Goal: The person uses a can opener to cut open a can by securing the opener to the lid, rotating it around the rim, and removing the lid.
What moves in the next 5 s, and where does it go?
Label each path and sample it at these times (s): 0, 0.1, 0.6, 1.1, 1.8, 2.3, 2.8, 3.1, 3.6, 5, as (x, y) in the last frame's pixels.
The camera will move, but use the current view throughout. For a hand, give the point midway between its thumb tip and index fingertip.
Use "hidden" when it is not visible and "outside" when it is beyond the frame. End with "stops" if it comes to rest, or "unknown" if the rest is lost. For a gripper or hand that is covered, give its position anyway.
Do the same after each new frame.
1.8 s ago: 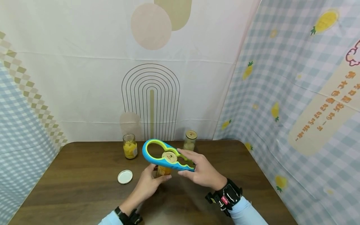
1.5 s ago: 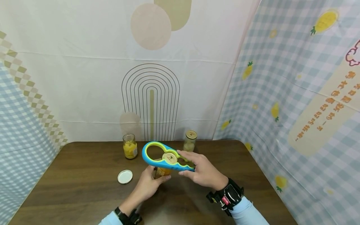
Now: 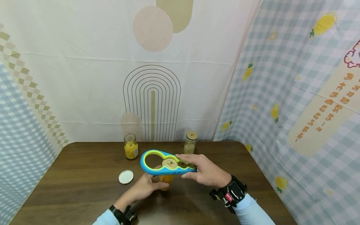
blue and green jar opener: (168, 164) (168, 164) (168, 165) (170, 160) (175, 152) (176, 152) (176, 154) stops
glass jar of orange fruit: (167, 179) (166, 180) (166, 180) (162, 175) (156, 167) (158, 166) (158, 160) (161, 154) (164, 147) (163, 144)
gold lid with white underside: (170, 164) (170, 164) (170, 165) (172, 160) (177, 153) (178, 153) (178, 155) stops
left hand: (170, 174) (170, 175) (170, 176) (165, 172) (160, 167) (162, 165) (162, 157) (163, 153) (167, 151) (165, 145)
right hand: (179, 165) (179, 166) (179, 167) (181, 163) (186, 157) (186, 157) (187, 158) stops

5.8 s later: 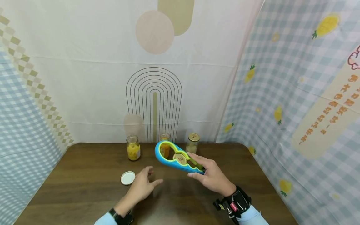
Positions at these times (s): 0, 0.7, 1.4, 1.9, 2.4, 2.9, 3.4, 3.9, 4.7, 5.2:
blue and green jar opener: (179, 158) (180, 160) (175, 165) (173, 168) (173, 169) (176, 167) (186, 160) stops
gold lid with white underside: (180, 159) (181, 161) (176, 166) (175, 169) (175, 170) (169, 180) (158, 186) (159, 188) (161, 185) (163, 179)
left hand: (159, 173) (164, 190) (175, 168) (176, 164) (175, 164) (174, 173) (164, 188) (163, 190) (164, 189) (164, 182)
right hand: (189, 163) (190, 165) (185, 169) (184, 172) (183, 173) (186, 170) (194, 165) stops

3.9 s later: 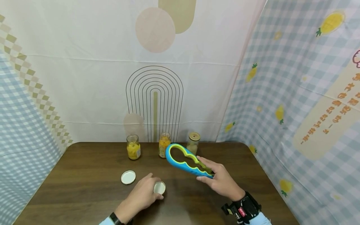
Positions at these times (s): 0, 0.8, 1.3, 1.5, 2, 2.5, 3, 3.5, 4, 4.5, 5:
blue and green jar opener: (189, 161) (189, 161) (188, 162) (188, 161) (188, 162) (186, 162) (190, 159) (196, 160) (195, 160) (196, 162) (195, 159)
gold lid with white underside: (159, 188) (162, 185) (163, 179) (164, 175) (164, 170) stops
left hand: (163, 190) (164, 189) (164, 182) (166, 177) (167, 173) (167, 172) (165, 169) (156, 185) (165, 188) (178, 183) (189, 161)
right hand: (197, 166) (197, 167) (196, 167) (196, 167) (196, 167) (195, 167) (198, 164) (204, 166) (204, 166) (205, 167) (203, 164)

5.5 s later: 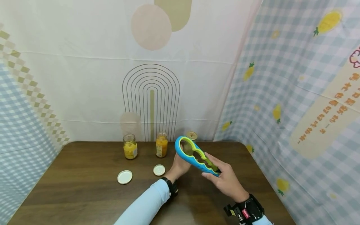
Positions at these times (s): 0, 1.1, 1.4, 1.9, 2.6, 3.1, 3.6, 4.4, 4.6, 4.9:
blue and green jar opener: (196, 156) (194, 155) (195, 155) (194, 156) (200, 153) (201, 153) (200, 154) (192, 154) (186, 155) (180, 156)
glass jar of pale fruit: (190, 146) (190, 146) (190, 146) (190, 148) (187, 156) (175, 172) (171, 174) (171, 171) stops
gold lid with white underside: (192, 136) (192, 136) (192, 136) (193, 138) (191, 147) (178, 162) (175, 164) (175, 161) (175, 162) (177, 159)
left hand: (194, 152) (192, 145) (192, 145) (193, 146) (191, 156) (180, 171) (177, 173) (176, 170) stops
right hand: (204, 162) (202, 161) (203, 161) (202, 162) (208, 159) (208, 159) (207, 161) (201, 161) (196, 161) (190, 161)

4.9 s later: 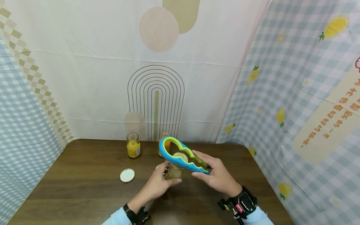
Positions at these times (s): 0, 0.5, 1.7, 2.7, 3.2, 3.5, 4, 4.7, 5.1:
blue and green jar opener: (183, 156) (180, 158) (181, 162) (182, 167) (182, 167) (181, 166) (182, 165) (191, 160) (191, 159)
glass jar of pale fruit: (175, 171) (176, 171) (176, 174) (178, 181) (178, 180) (178, 180) (177, 180) (174, 176) (173, 175)
gold lid with white underside: (180, 158) (181, 159) (183, 163) (183, 168) (183, 167) (184, 166) (184, 166) (192, 161) (192, 160)
left hand: (180, 169) (181, 171) (180, 174) (181, 174) (182, 176) (182, 177) (183, 177) (177, 174) (178, 173)
right hand: (193, 161) (191, 163) (192, 167) (193, 169) (193, 169) (193, 169) (194, 168) (201, 165) (202, 164)

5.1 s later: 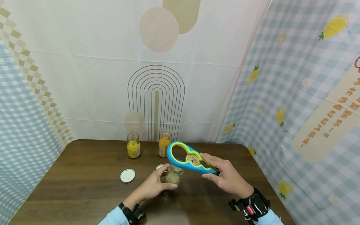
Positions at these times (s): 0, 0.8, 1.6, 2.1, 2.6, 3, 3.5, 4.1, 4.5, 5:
glass jar of pale fruit: (174, 175) (179, 170) (186, 161) (188, 155) (189, 149) (190, 144) stops
left hand: (178, 173) (184, 170) (190, 161) (192, 155) unknown

